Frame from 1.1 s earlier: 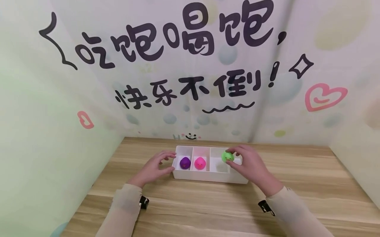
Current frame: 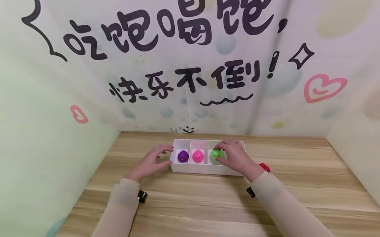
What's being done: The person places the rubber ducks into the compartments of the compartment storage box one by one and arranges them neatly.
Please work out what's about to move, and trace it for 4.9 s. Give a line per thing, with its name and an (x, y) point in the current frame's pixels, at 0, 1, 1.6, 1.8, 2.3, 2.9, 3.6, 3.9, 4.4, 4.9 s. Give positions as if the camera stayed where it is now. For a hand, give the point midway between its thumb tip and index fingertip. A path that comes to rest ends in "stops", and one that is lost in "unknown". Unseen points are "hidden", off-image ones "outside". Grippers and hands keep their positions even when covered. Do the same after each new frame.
red rubber duck: (265, 169) (265, 169) (265, 169) (265, 169) (265, 169) (262, 170) (263, 170) (263, 170) (263, 164) (259, 156)
right hand: (214, 156) (214, 157) (221, 151) (231, 148) (255, 151) (259, 167) (262, 172) (262, 172) (260, 165) (256, 157)

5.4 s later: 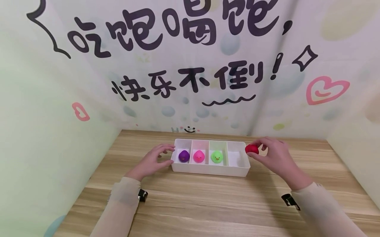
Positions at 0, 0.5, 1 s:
red rubber duck: (252, 150) (243, 151) (236, 153)
right hand: (249, 151) (240, 151) (234, 155)

